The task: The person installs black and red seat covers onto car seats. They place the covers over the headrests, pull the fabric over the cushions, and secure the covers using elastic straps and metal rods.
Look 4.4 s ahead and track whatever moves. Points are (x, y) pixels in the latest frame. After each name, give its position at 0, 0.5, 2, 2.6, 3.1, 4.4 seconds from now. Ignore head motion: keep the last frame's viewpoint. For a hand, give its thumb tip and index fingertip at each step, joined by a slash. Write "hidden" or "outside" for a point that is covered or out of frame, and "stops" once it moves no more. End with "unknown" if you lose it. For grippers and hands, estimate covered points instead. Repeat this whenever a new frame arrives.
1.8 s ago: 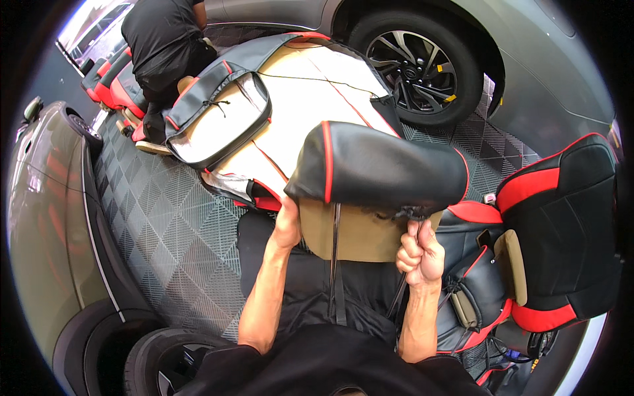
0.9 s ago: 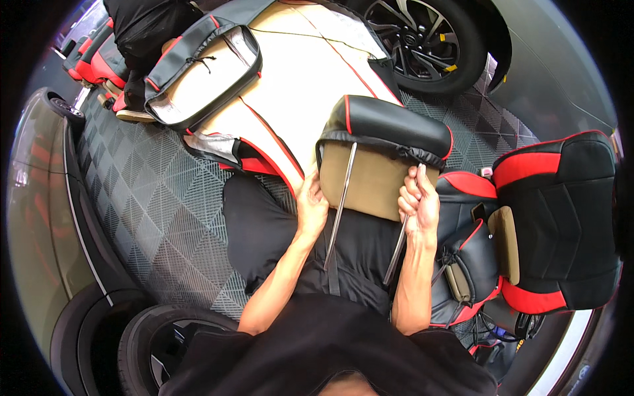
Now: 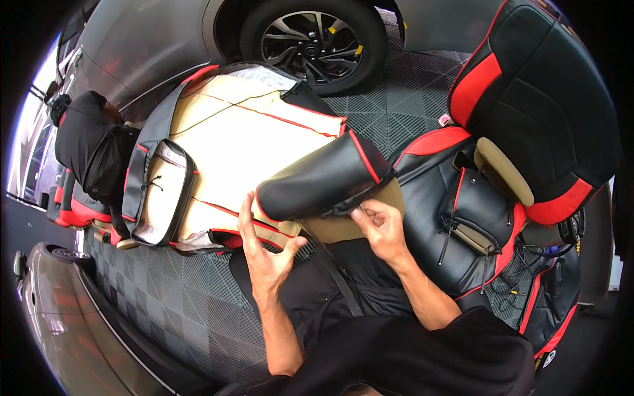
tan headrest with black and red cover: (332, 188) (280, 188) (323, 264) (334, 272) (327, 274) (317, 289)
left hand: (311, 239)/(247, 197) (268, 237)/(194, 154) (269, 286)/(274, 258) (270, 271)/(290, 263) (272, 280)/(271, 250) (299, 317)/(288, 275)
right hand: (352, 214)/(351, 217) (292, 239)/(286, 222) (342, 223)/(338, 221) (370, 256)/(353, 240) (384, 279)/(370, 254) (365, 309)/(336, 272)

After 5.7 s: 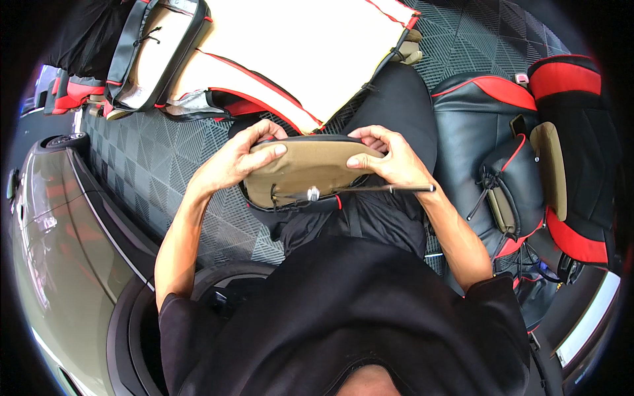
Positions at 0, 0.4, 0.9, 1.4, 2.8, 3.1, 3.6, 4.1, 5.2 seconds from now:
tan headrest with black and red cover: (309, 173) (300, 165) (304, 155) (338, 86) (343, 91) (358, 70) (369, 65) (360, 64) (323, 35)
left hand: (285, 151)/(282, 144) (265, 131)/(269, 117) (259, 171)/(253, 156) (264, 180)/(254, 120) (251, 141)/(277, 106) (314, 157)/(319, 108) (342, 132)/(318, 99) (356, 139)/(347, 123) (306, 95)/(298, 85)
right hand: (346, 166)/(353, 142) (345, 174)/(342, 133) (329, 153)/(325, 125) (420, 105)/(413, 83) (396, 158)/(381, 116) (396, 129)/(375, 105) (393, 115)/(376, 95) (391, 109)/(373, 90) (332, 76)/(335, 64)

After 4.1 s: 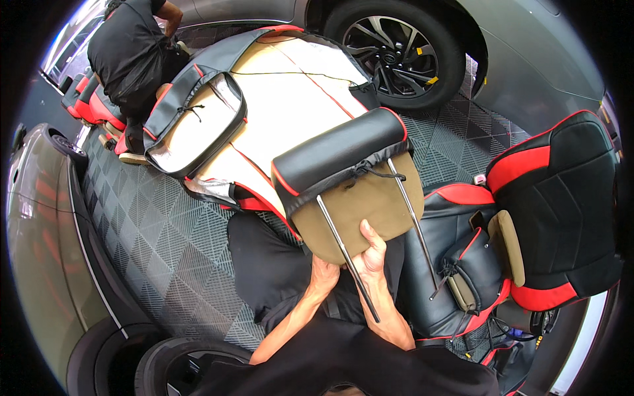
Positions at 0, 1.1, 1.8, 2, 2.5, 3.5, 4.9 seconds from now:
tan headrest with black and red cover: (349, 183) (325, 157) (336, 159) (343, 157) (347, 160) (364, 164) (405, 161)
left hand: (338, 244)/(333, 231) (306, 205)/(300, 195) (294, 183)/(291, 190) (302, 176)/(296, 184) (306, 184)/(298, 194) (366, 219)/(378, 209) (409, 201)/(426, 192)
right hand: (369, 222)/(356, 205) (328, 192)/(329, 181) (361, 213)/(364, 204) (361, 223)/(370, 210) (361, 212)/(386, 228) (376, 227)/(382, 224) (425, 201)/(429, 200)

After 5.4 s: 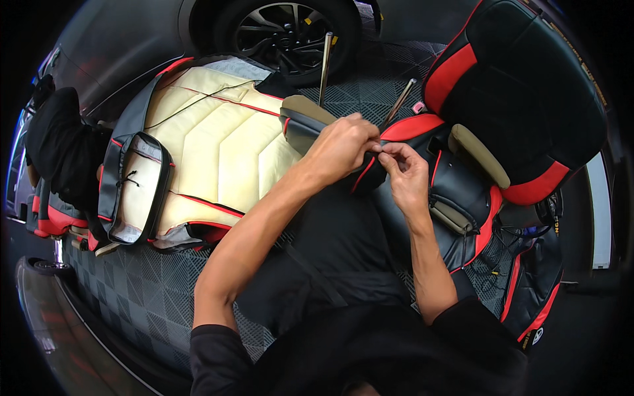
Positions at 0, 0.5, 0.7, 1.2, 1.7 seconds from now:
tan headrest with black and red cover: (332, 139) (341, 145) (342, 145) (358, 151) (362, 189)
left hand: (374, 144)/(372, 142) (388, 165)/(393, 148) (358, 158)/(365, 139) (310, 146)/(312, 138) (312, 164)/(303, 164)
right hand: (378, 153)/(379, 148) (395, 161)/(395, 158) (398, 158)/(398, 157) (406, 165)/(407, 164) (396, 164)/(406, 143)

